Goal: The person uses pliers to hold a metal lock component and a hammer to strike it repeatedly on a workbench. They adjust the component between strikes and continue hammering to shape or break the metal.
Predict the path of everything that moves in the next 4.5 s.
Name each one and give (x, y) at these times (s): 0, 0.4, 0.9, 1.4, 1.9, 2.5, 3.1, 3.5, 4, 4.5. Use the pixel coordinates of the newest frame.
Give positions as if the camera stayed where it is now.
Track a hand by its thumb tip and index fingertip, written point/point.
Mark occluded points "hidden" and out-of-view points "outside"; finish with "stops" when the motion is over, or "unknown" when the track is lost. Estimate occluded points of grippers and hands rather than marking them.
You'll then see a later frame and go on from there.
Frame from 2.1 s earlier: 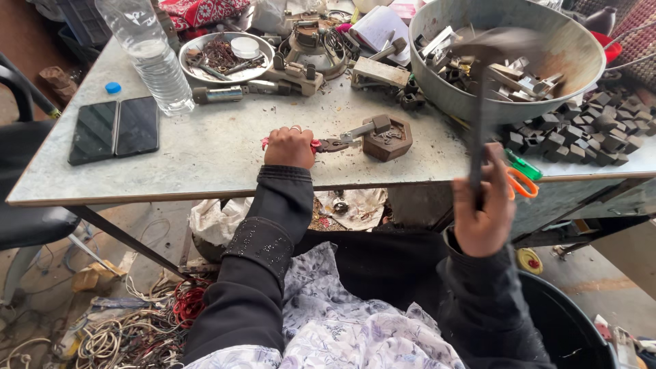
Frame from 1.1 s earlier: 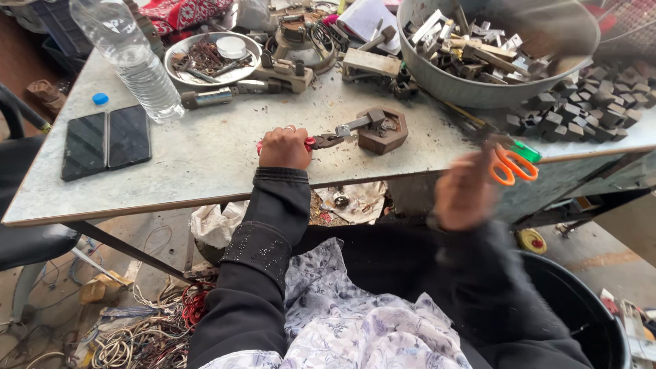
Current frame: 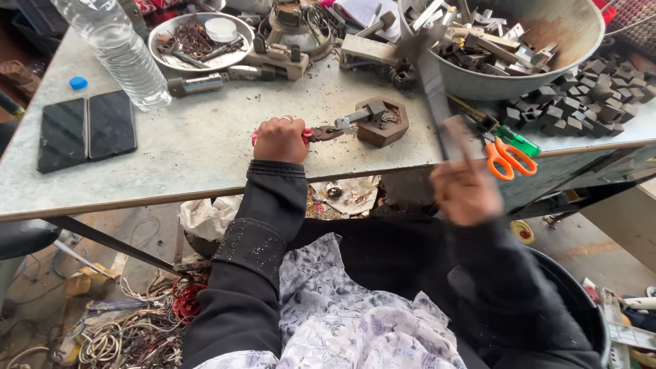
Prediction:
claw hammer with metal handle: (435, 92) (399, 129) (415, 160) (409, 171) (408, 170) (376, 172) (326, 192) (411, 128) (355, 174) (385, 148)
left hand: (303, 131)/(298, 134) (304, 133)/(299, 135) (307, 137)/(300, 138) (311, 142)/(300, 139) (307, 138)/(298, 137) (306, 138)/(298, 137) (308, 143)/(302, 140) (310, 138)/(304, 140) (318, 144)/(305, 146) (312, 145)/(306, 146)
right hand: (444, 179)/(439, 159) (419, 166)/(428, 138) (420, 198)/(417, 182) (402, 206)/(398, 204) (393, 208)/(387, 196) (390, 214)/(400, 187) (388, 233)/(366, 212) (431, 181)/(428, 152) (417, 212)/(395, 190) (416, 193)/(396, 163)

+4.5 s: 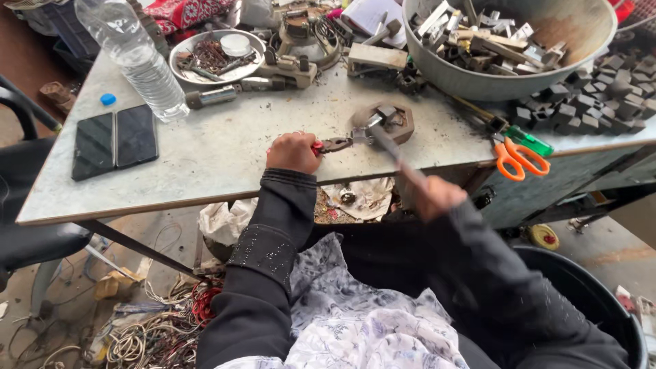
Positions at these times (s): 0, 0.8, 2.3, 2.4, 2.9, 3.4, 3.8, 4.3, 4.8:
claw hammer with metal handle: (390, 148) (435, 152) (557, 88) (598, 87) (585, 95) (447, 87) (410, 135) (408, 166) (406, 167)
red-handled pliers: (318, 148) (319, 128) (327, 136) (327, 136) (325, 136) (325, 134) (328, 135) (329, 137) (322, 138)
silver lock latch piece: (369, 124) (366, 110) (373, 118) (372, 118) (370, 116) (371, 114) (369, 116) stops
left hand: (319, 146)/(313, 146) (333, 129)/(307, 156) (327, 139)/(314, 141) (329, 139)/(315, 142) (330, 141)/(317, 141) (326, 141)/(313, 140) (327, 143)/(313, 142) (328, 147)/(313, 145) (325, 149)/(308, 146)
right hand: (422, 191)/(400, 162) (429, 201)/(440, 174) (543, 148)/(528, 136) (526, 150)/(544, 123) (528, 165)/(569, 118) (458, 174)/(462, 136) (428, 178)/(434, 146) (408, 210)/(411, 192) (409, 210)/(401, 207)

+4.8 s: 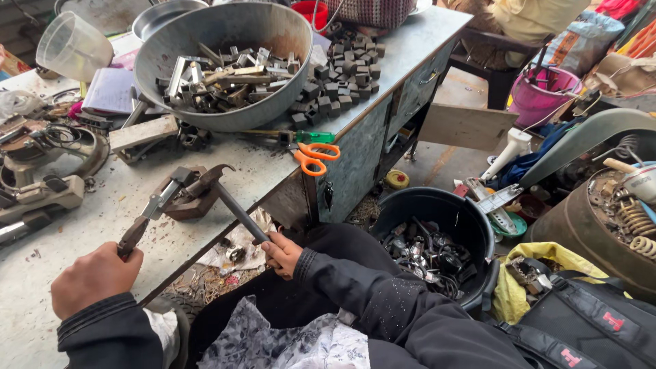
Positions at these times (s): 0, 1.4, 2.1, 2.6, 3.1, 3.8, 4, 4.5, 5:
claw hammer with metal handle: (236, 210) (243, 207) (246, 140) (215, 185) (203, 195) (296, 118) (215, 205) (255, 200) (243, 159)
red-handled pliers: (128, 243) (133, 235) (140, 237) (140, 242) (136, 243) (143, 241) (145, 245) (133, 252) (113, 254)
silver lock latch piece: (167, 195) (168, 190) (170, 191) (167, 197) (164, 199) (171, 195) (169, 204) (166, 186) (146, 191)
left hand: (139, 251)/(118, 261) (133, 245)/(121, 254) (143, 244)/(130, 251) (137, 248)/(130, 255) (140, 250)/(130, 255) (145, 246)/(133, 254) (144, 248)/(136, 253) (148, 249)/(126, 253) (127, 249)/(109, 253)
right hand: (264, 244)/(258, 245) (267, 243)/(265, 246) (279, 210)/(278, 167) (256, 220)/(241, 183) (241, 217)/(229, 187) (257, 170)/(277, 119) (246, 228)/(224, 200) (274, 229)/(266, 196) (264, 172)/(252, 157)

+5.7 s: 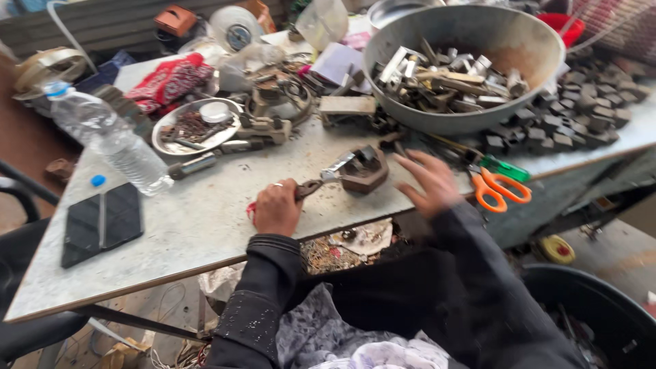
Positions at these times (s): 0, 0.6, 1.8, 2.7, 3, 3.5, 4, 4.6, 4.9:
red-handled pliers: (295, 193) (296, 195) (292, 191) (296, 196) (296, 197) (288, 189) (264, 195) (370, 289) (410, 293)
silver lock latch piece: (339, 166) (337, 170) (441, 53) hidden hidden hidden hidden hidden hidden
small dark metal latch block: (366, 156) (496, 132) hidden hidden hidden hidden hidden hidden hidden
metal lock latch with dark block end: (350, 84) (350, 84) (350, 84) (350, 84) (345, 85) (321, 60) (392, 162) (397, 286) (426, 312)
beige rectangular lock case: (347, 107) (347, 107) (347, 107) (334, 108) (318, 127) stops
left hand: (301, 194)/(292, 191) (303, 200)/(292, 193) (300, 193)/(293, 182) (298, 200)/(293, 187) (299, 200)/(294, 188) (297, 192)/(287, 174) (279, 188)/(268, 184) (381, 289)/(371, 279) (419, 293)/(409, 277)
right hand: (401, 187)/(402, 158) (487, 139)/(505, 123) (424, 70)/(414, 50) (335, 129)/(327, 100) (341, 96)/(335, 85) (314, 65)/(313, 53) (388, 180)/(387, 141) (391, 312)/(397, 273) (417, 331)/(421, 298)

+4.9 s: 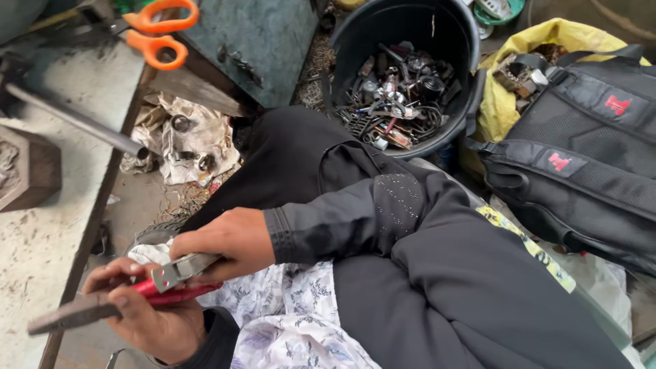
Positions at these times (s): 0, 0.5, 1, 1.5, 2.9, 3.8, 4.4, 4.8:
red-handled pliers: (125, 299) (124, 240) (104, 273) (149, 311) (187, 281) (171, 266) (162, 282) outside
metal lock latch with dark block end: (190, 268) (210, 225) (187, 228) (164, 235) (191, 184) (163, 219) (166, 228) outside
left hand: (118, 300)/(123, 274) (140, 260)/(143, 251) (149, 289)/(148, 276) (170, 321)/(157, 305) (194, 316)/(184, 297) (209, 286)/(181, 275) (192, 278)/(165, 277) outside
right hand: (203, 286)/(175, 261) (219, 246)/(201, 217) (194, 255)/(172, 220) (198, 221)/(150, 215) (191, 211)/(168, 237) (158, 249)/(107, 249) (160, 251)/(110, 261) (144, 221)/(83, 190)

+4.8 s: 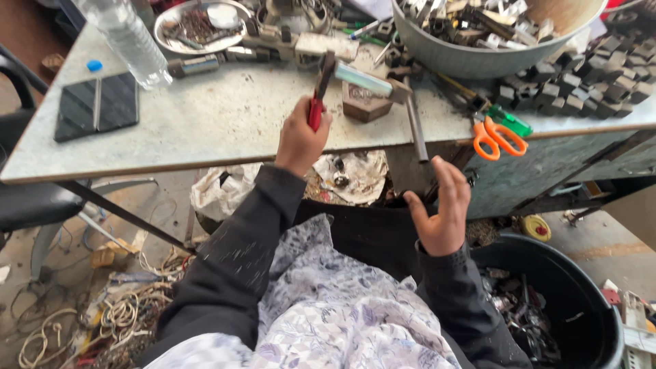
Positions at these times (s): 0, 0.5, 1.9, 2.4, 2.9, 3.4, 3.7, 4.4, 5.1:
claw hammer with metal handle: (414, 118) (414, 118) (413, 73) (392, 102) (402, 87) (457, 95) (507, 51) (598, 40) (538, 35)
red-handled pliers: (318, 100) (306, 86) (312, 93) (309, 94) (308, 98) stops
metal lock latch with dark block end: (367, 82) (348, 75) (352, 81) (349, 80) stops
left hand: (327, 118)/(318, 109) (301, 104)/(297, 86) (306, 113)/(304, 90) (302, 112)/(299, 90) (301, 115)/(297, 95) stops
right hand: (406, 194)/(436, 160) (406, 157)/(427, 127) (415, 154)/(429, 103) (404, 144)/(408, 108) (415, 143)/(428, 102) (419, 134)/(430, 110) (498, 131)/(485, 120) (521, 131)/(532, 110) (462, 123)/(498, 79)

